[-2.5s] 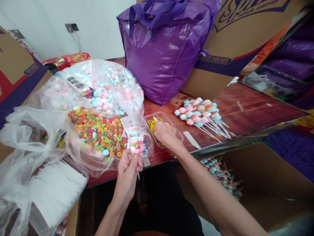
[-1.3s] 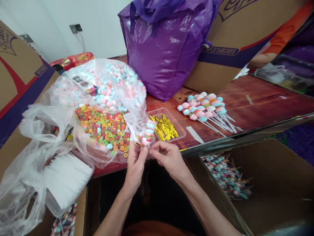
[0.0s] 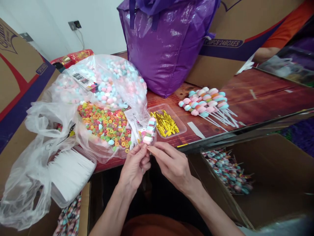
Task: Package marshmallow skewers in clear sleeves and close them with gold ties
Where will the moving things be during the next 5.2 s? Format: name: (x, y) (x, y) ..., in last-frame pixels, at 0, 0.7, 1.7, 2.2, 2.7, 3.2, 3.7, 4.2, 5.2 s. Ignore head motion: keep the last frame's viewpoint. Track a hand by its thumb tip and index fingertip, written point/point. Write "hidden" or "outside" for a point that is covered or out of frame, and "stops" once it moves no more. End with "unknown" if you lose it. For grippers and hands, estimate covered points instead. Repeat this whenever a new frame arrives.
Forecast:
wrapped marshmallow skewer: (150, 132) (145, 141) hidden hidden hidden hidden hidden hidden hidden
gold twist tie: (149, 149) (154, 155) hidden hidden hidden hidden hidden hidden hidden
clear printed sleeve: hidden hidden (138, 128) (143, 147) (149, 144) (154, 142) (144, 132) (136, 132) (138, 140)
pastel marshmallow skewer: hidden hidden hidden hidden hidden hidden (188, 108) (175, 134) (154, 148)
left hand: (150, 145)/(147, 148) (138, 148)/(147, 160) (139, 130)/(138, 134) (139, 142)/(144, 143) (144, 140)/(144, 146) (150, 136)/(146, 140) (138, 128)/(135, 130) (129, 129)/(128, 132) (131, 136)/(132, 138)
right hand: (158, 153)/(148, 149) (154, 154)/(150, 160) (170, 151)/(165, 149) (148, 147)/(148, 149) (162, 147)/(167, 160) (173, 141)/(179, 156) (207, 112)/(206, 113) (193, 147)/(190, 148) (173, 159)/(169, 161)

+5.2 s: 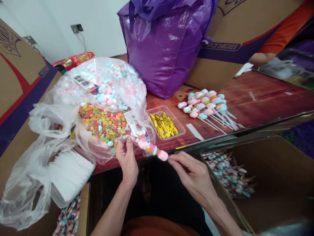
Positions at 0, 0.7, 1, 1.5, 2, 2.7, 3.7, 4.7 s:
clear printed sleeve: (136, 141) (143, 143) (135, 140) (132, 139) (125, 138) (134, 130) (153, 136) (148, 137)
pastel marshmallow skewer: (153, 149) (146, 145) (134, 139) (131, 138) (126, 139) (134, 131) (153, 136) (148, 137)
gold twist tie: hidden hidden hidden hidden hidden (156, 113) (148, 151) (151, 156)
left hand: (130, 138)/(131, 139) (146, 141)/(146, 140) (141, 140)/(141, 138) (143, 145)/(148, 145) (135, 151)/(141, 148) (135, 142)/(134, 147) (148, 148)/(146, 152) (149, 151)/(146, 151)
right hand: (170, 160)/(167, 163) (163, 156)/(159, 161) (161, 160)/(157, 163) (149, 163)/(150, 173) (140, 155)/(143, 171) (159, 114)/(158, 115) (149, 151)/(150, 154) (156, 156)/(148, 154)

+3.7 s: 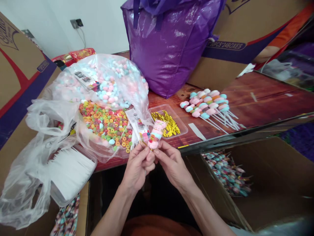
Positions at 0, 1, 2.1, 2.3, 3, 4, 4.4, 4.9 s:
clear printed sleeve: (156, 134) (152, 135) (152, 141) (187, 142) hidden hidden hidden hidden
pastel marshmallow skewer: (156, 135) (152, 136) (152, 142) (187, 143) hidden hidden hidden hidden
gold twist tie: (152, 150) (155, 155) (165, 166) (189, 165) hidden hidden hidden hidden
clear printed sleeve: hidden hidden hidden hidden (145, 139) (147, 149) (154, 146) (157, 139)
left hand: (152, 147)/(149, 150) (153, 150)/(149, 150) (165, 157)/(168, 162) (165, 148)/(168, 148) (146, 140)/(148, 139) (138, 141)/(138, 146) (139, 138)/(138, 145) (148, 134)/(147, 136)
right hand: (153, 150)/(154, 153) (160, 155)/(152, 153) (166, 165)/(161, 166) (194, 164)/(191, 168) (151, 148)/(149, 143) (161, 146)/(160, 160) (173, 143)/(168, 159) (179, 139)/(181, 157)

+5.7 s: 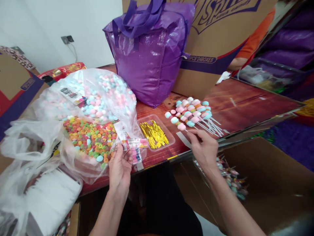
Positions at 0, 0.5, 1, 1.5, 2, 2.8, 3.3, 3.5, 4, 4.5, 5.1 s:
clear printed sleeve: (132, 144) (129, 147) (123, 153) (122, 153) (122, 154) (122, 157) (128, 158) (128, 159) (128, 158) (127, 154) (126, 153)
pastel marshmallow skewer: (175, 121) (159, 152) (155, 162) (153, 163) (149, 163) (144, 167) (138, 163) (137, 163) (132, 162) (126, 153) (127, 153)
left hand: (121, 143)/(122, 144) (118, 146)/(118, 148) (112, 147)/(113, 150) (112, 149)/(115, 151) (109, 146)/(113, 151) (109, 146)/(116, 148) (118, 149)/(126, 149) (125, 151)/(131, 152) (126, 151)/(131, 152) (130, 152)/(135, 153) (136, 161)/(143, 160)
right hand: (188, 133)/(185, 134) (181, 163)/(177, 164) (181, 171)/(176, 173) (179, 174)/(173, 175) (170, 175)/(167, 177) (165, 178)/(163, 181) (158, 177)/(155, 179) (156, 177)/(152, 179) (147, 178)/(145, 184) (143, 174)/(140, 176) (138, 177)/(141, 188)

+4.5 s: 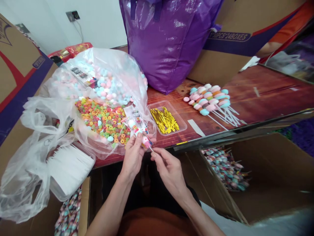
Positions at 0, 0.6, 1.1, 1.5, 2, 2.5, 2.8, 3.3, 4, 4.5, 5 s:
clear printed sleeve: (139, 135) (139, 134) (123, 128) (134, 127) (135, 123) (151, 127) (153, 129) (156, 133) (152, 129) (135, 178) (143, 140)
pastel marshmallow skewer: (139, 134) (139, 134) (124, 129) (134, 128) (135, 123) (151, 127) (153, 129) (156, 133) (152, 130) (136, 176) (144, 141)
gold twist tie: hidden hidden hidden hidden (166, 111) (141, 139) (139, 140) (148, 149) (152, 151) (150, 150) (162, 158)
left hand: (143, 132)/(147, 135) (149, 142)/(155, 142) (135, 142)/(137, 139) (137, 139)/(135, 146) (137, 135)/(137, 141) (146, 140)/(143, 143) (146, 141)/(145, 147) (149, 144)/(147, 147) (151, 144)/(148, 147) (130, 141)/(146, 154) (162, 153)/(161, 156)
right hand: (154, 154)/(151, 156) (150, 156)/(152, 166) (140, 150)/(142, 164) (165, 114)/(162, 115) (171, 114)/(167, 113) (148, 142)/(149, 147) (149, 143)/(149, 149) (150, 147)/(151, 151) (157, 151)/(148, 148) (152, 151)/(150, 158) (159, 161)/(154, 167)

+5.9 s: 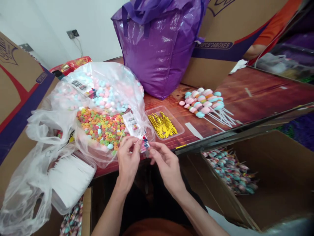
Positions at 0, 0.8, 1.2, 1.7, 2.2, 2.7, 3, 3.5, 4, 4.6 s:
clear printed sleeve: (144, 144) (149, 151) (149, 149) (157, 140) (144, 134) (133, 134) (132, 137) (130, 140) (132, 141) (133, 143)
pastel marshmallow skewer: hidden hidden hidden hidden (200, 107) (162, 138) (159, 142) (158, 144) (159, 145) (159, 150)
left hand: (140, 140)/(142, 143) (145, 146)/(145, 153) (142, 143)/(137, 151) (150, 135)/(142, 137) (137, 131)/(133, 134) (125, 132)/(123, 136) (122, 133)/(122, 136) (119, 135)/(121, 139) (124, 135)/(124, 140) (125, 135)/(125, 139)
right hand: (152, 149)/(150, 146) (156, 148)/(160, 160) (162, 148)/(170, 161) (178, 132)/(178, 143) (217, 115)/(214, 117) (189, 148)/(187, 150) (189, 151)/(186, 153) (188, 153)/(187, 156) (190, 154)/(188, 156) (194, 158)/(192, 160)

